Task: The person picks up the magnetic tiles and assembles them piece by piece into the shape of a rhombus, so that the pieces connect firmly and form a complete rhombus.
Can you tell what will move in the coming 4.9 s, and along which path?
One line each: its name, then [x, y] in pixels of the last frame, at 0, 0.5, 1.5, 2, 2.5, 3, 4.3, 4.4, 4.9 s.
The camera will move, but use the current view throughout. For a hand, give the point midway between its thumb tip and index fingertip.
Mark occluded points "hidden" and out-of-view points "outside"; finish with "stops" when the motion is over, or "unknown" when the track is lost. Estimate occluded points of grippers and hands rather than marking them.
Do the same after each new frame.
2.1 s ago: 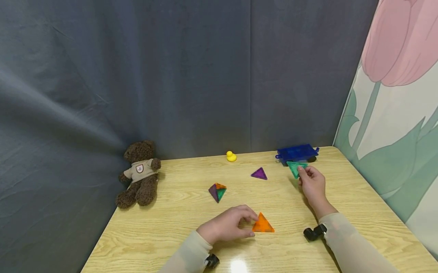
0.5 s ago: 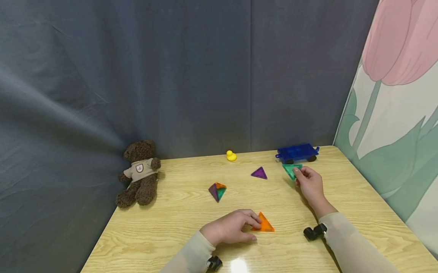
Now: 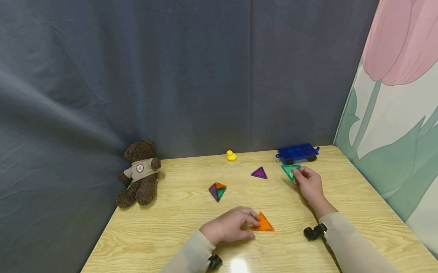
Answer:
orange triangular magnetic tile: [264, 224] [257, 215] [252, 208] stops
green triangular magnetic tile: [290, 171] [288, 172] [270, 177] [263, 185] [259, 190] [256, 196] [253, 198] stops
left hand: [263, 230] [259, 224] [254, 217] stops
right hand: [299, 172] [296, 174] [280, 179] [272, 186] [267, 190] [264, 195] [262, 203] stops

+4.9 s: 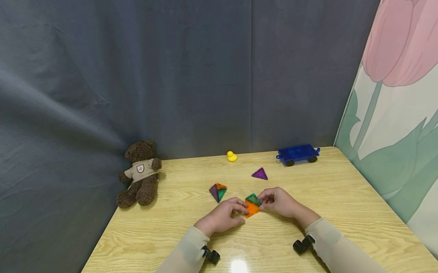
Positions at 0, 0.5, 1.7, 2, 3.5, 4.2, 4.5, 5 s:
right hand: [264, 205] [264, 206] [271, 185] [273, 177] [267, 172] stops

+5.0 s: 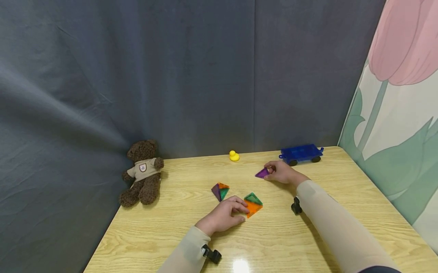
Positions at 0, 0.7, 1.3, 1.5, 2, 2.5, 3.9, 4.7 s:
purple triangular magnetic tile: [263, 174] [264, 174] [268, 176] [271, 176] [271, 177] [272, 180] [258, 206] [256, 207]
right hand: [269, 172] [270, 173] [275, 175] [279, 175] [281, 177] [281, 180] [268, 204] [266, 204]

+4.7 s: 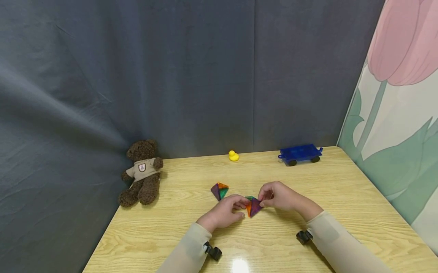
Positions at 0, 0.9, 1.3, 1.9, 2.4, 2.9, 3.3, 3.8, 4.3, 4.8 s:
orange triangular magnetic tile: [250, 209] [250, 209] [251, 208] [251, 208] [251, 206] [254, 201] [256, 198] [258, 196] stops
green triangular magnetic tile: [252, 199] [252, 198] [253, 197] [253, 197] [254, 197] [256, 192] [258, 190] [260, 188] stops
purple triangular magnetic tile: [255, 207] [255, 207] [256, 206] [257, 206] [257, 205] [260, 201] [262, 198] [264, 196] stops
left hand: [253, 209] [253, 210] [254, 210] [254, 209] [253, 207] [246, 197] [238, 186] [226, 181] [223, 185] [224, 188]
right hand: [265, 204] [265, 203] [266, 203] [266, 204] [267, 203] [270, 199] [272, 197] [274, 195] stops

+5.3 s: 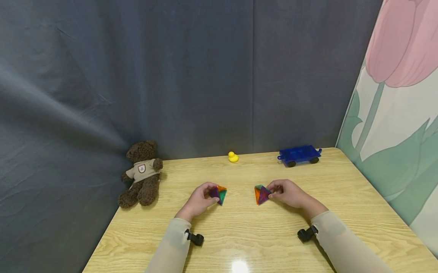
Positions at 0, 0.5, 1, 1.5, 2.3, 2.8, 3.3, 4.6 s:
orange triangular magnetic tile: [258, 196] [258, 196] [258, 196] [255, 199] [250, 204] [249, 205] [248, 205] hidden
green triangular magnetic tile: [260, 187] [260, 187] [259, 188] [257, 191] [252, 195] stops
purple triangular magnetic tile: [264, 196] [264, 196] [264, 196] [261, 199] [256, 204] [255, 205] [254, 205] [251, 203]
pyramid of three magnetic tiles: [218, 194] [218, 196] [220, 197] [227, 199] [234, 203] [238, 205] stops
left hand: [224, 193] [223, 193] [225, 195] [230, 197] [237, 201] [240, 202] stops
right hand: [273, 194] [272, 195] [272, 194] [270, 197] [265, 202] [264, 203] [264, 204] [263, 199]

